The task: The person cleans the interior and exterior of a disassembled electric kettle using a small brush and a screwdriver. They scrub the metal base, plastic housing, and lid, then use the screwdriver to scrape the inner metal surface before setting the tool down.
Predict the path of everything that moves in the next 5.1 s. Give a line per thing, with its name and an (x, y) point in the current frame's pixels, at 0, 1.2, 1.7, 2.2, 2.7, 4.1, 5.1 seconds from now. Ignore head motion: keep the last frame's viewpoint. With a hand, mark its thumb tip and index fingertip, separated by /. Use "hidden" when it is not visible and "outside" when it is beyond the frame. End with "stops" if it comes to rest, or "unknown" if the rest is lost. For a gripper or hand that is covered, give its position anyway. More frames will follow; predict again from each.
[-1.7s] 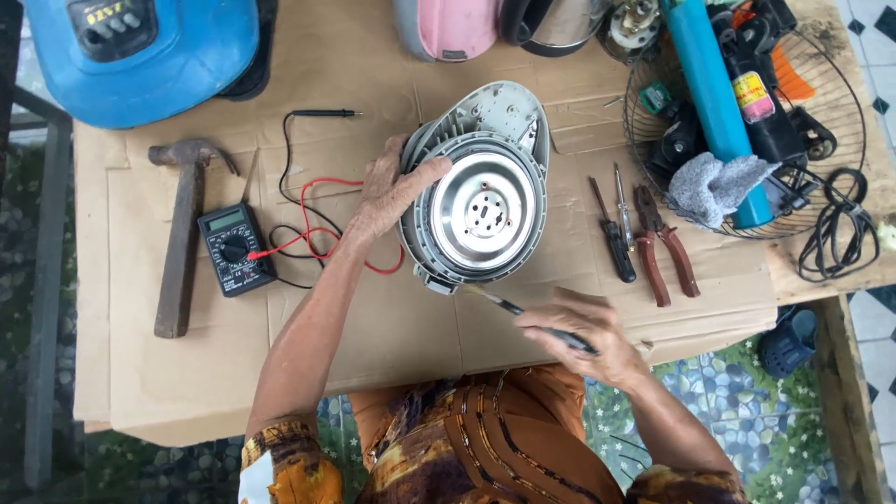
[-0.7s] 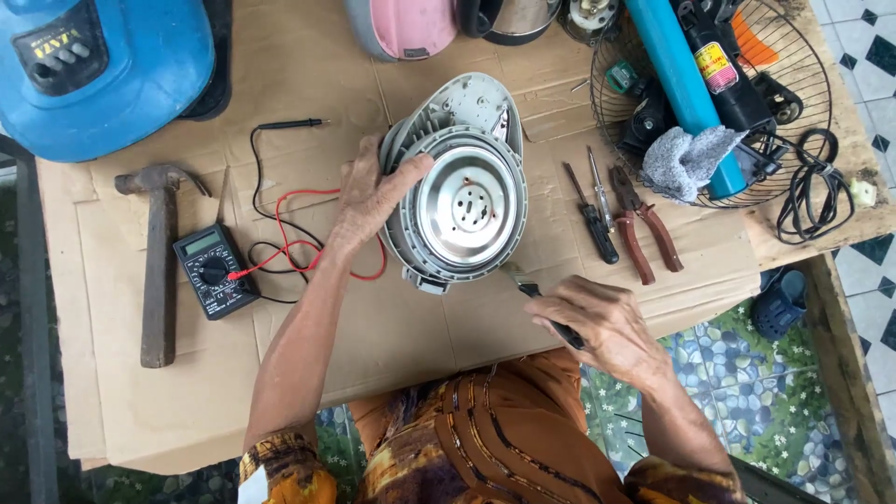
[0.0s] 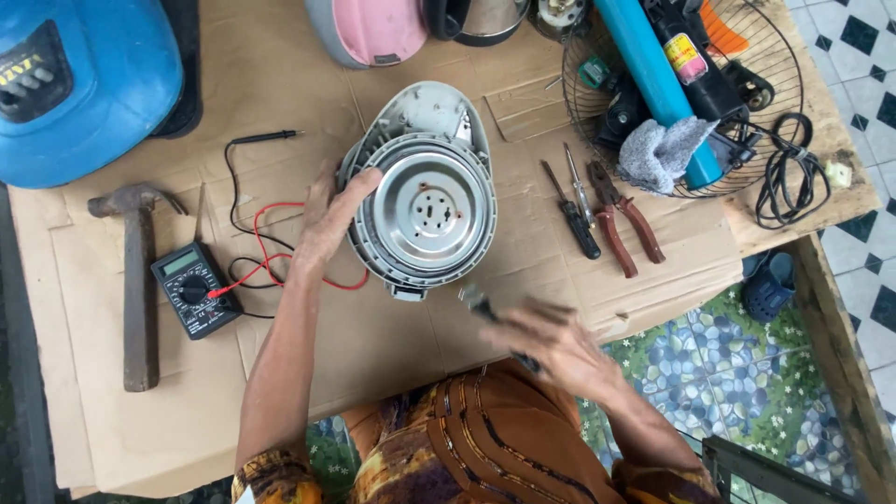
small black-handled brush: (501, 328) (541, 269) (540, 250) (532, 244) (534, 207) (538, 166) (500, 131)
left hand: (383, 167)/(359, 159) (351, 192)/(352, 190) (351, 191)/(351, 188) (350, 192)/(351, 191) (348, 193)/(350, 191) (351, 197)/(352, 193) (355, 201)/(354, 188)
right hand: (507, 341)/(491, 338) (535, 261)/(535, 269) (540, 236)/(539, 245) (519, 245)/(523, 241) (515, 205)/(518, 206) (514, 161)/(514, 161) (489, 123)/(495, 120)

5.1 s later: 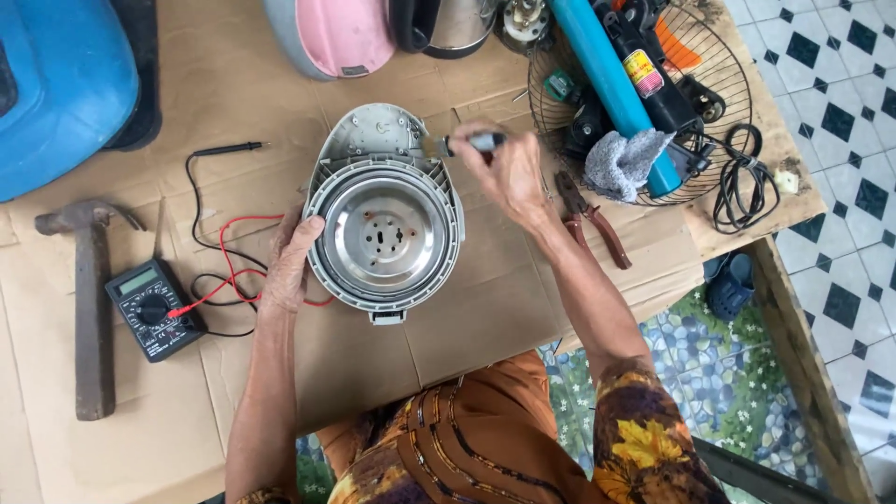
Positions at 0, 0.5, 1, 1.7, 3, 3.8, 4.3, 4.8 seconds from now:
grey kettle lid with steel inner plate: (384, 216) (389, 218) (399, 231) (406, 230) (421, 237) stops
small black-handled brush: (466, 143) (460, 97) (408, 152) (513, 155) (526, 180) (528, 172) (522, 190) (531, 173)
left hand: (322, 214)/(321, 201) (337, 227)/(322, 201) (367, 234)/(326, 187) (394, 253)/(323, 193) (411, 268)/(338, 202) stops
right hand: (454, 135)/(460, 133) (441, 96)/(445, 95) (403, 154)/(399, 144) (510, 140)/(506, 152) (523, 169)/(521, 171) (523, 157)/(519, 163) (519, 177)/(513, 184) (530, 163)/(525, 170)

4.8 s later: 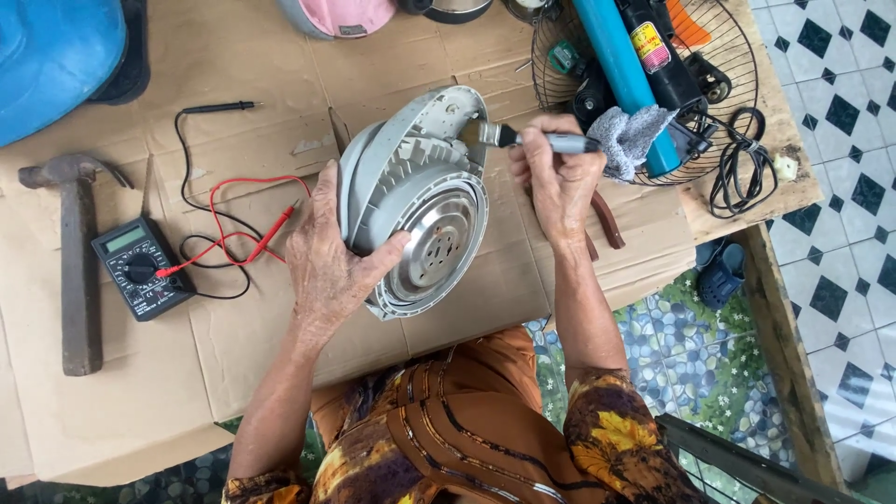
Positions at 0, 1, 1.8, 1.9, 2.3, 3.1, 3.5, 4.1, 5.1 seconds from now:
grey kettle lid with steel inner plate: (413, 204) (413, 202) (412, 204) (414, 206) (415, 205) (408, 205) (407, 203) (405, 204) (336, 157)
small black-handled brush: (529, 139) (531, 112) (500, 140) (496, 136) (500, 135) (529, 128) (528, 129) (508, 120) (537, 169)
left hand: (403, 237)/(331, 164) (405, 236)/(327, 165) (403, 241)/(329, 166) (404, 243)/(330, 167) (404, 245)/(328, 167) (398, 246)/(321, 167) (396, 247)/(317, 168) (388, 248)/(316, 172) (300, 185)/(229, 126)
right hand: (528, 128)/(524, 135) (537, 107)/(529, 110) (498, 137)/(493, 145) (494, 129)/(488, 138) (493, 131)/(490, 143) (512, 120)/(511, 129) (518, 118)/(514, 126) (508, 105)/(504, 112) (532, 155)/(527, 161)

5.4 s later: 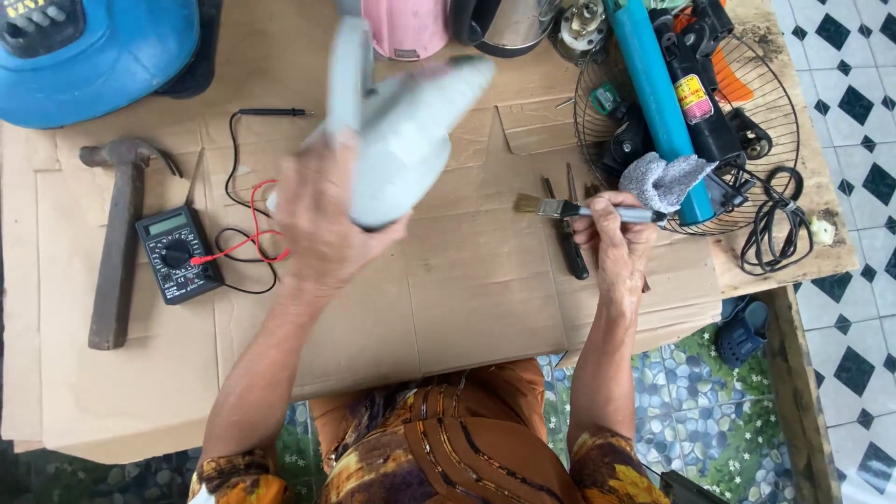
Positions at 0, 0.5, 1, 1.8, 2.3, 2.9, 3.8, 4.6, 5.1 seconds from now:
grey kettle lid with steel inner plate: (389, 140) (434, 193) (432, 203) (423, 225) (426, 224) (419, 222) stops
small black-handled brush: (588, 211) (579, 231) (595, 247) (605, 248) (587, 217) (512, 212) (342, 206) (391, 227) (452, 98)
left hand: (405, 205)/(342, 143) (464, 256)/(483, 247) (468, 264)/(468, 252) (386, 277)/(372, 282) (377, 282)/(363, 284) (362, 280)/(354, 286) (355, 282)/(350, 291) (328, 280)/(346, 271) (349, 264)/(324, 238)
right hand: (599, 198)/(593, 203) (578, 217)/(573, 224) (600, 233)/(593, 235) (593, 239)/(587, 238) (572, 225)/(565, 232) (490, 222)/(487, 220) (319, 187)/(334, 196) (368, 223)/(390, 240) (443, 83)/(442, 95)

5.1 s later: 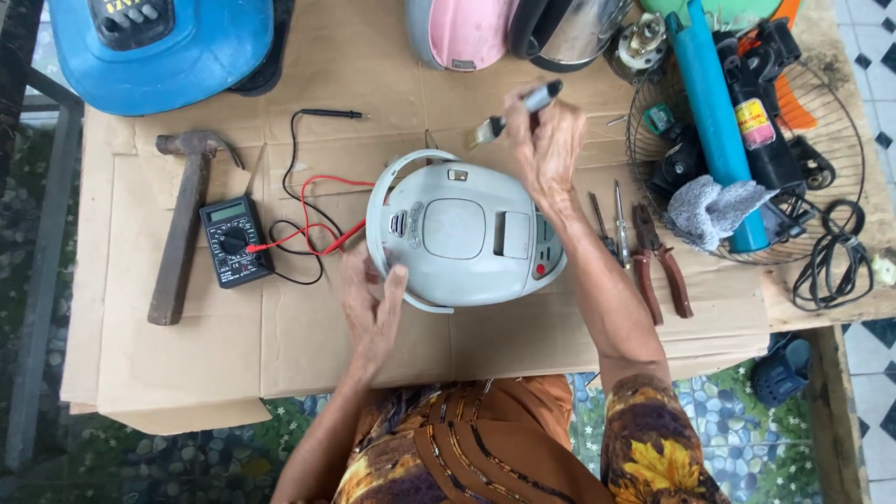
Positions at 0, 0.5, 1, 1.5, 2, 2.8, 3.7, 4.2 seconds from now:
small black-handled brush: (512, 115) (507, 138) (547, 109) (508, 115) (501, 156) (482, 125) (613, 196) (537, 298)
left hand: (399, 267)/(375, 239) (400, 179)/(398, 156) (400, 180)/(398, 154) (396, 210)/(378, 169) (393, 215)/(378, 173) (387, 213)/(370, 176) (406, 279)/(376, 239) (474, 225)/(479, 179)
right hand: (506, 100)/(502, 110) (488, 135)/(489, 136) (527, 98)/(539, 111) (485, 110)/(493, 122) (473, 171)/(458, 177) (458, 120)/(475, 134) (594, 171)/(594, 178) (509, 300)/(507, 277)

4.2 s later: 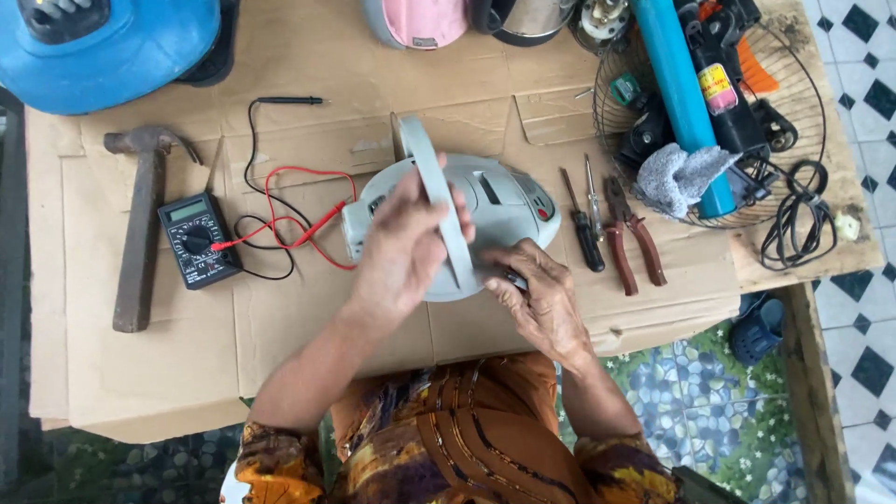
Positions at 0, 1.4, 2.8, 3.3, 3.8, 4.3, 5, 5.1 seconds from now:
grey kettle lid with steel inner plate: (451, 221) (436, 136) (453, 138) (460, 148) (466, 150) (473, 167) (455, 170) (461, 169)
small black-handled brush: (511, 277) (489, 63) (533, 170) (472, 265) (483, 239) stops
black-handled screwdriver: (582, 223) (582, 223) (582, 223) (582, 223) (599, 210) (603, 220) (581, 207) (580, 205)
left hand: (444, 208)/(447, 161) (458, 129)/(446, 79) (454, 74)/(425, 73) (457, 91)/(450, 76) (460, 101)/(430, 91) (472, 154)/(447, 126) (396, 151)/(377, 90) (409, 147)/(414, 93)
right hand: (487, 282)/(484, 258) (464, 68)/(491, 90) (510, 162)/(509, 149) (413, 312)/(422, 273) (579, 232)/(588, 225) (593, 269)/(602, 252) (561, 263)/(562, 243) (559, 260)/(561, 240)

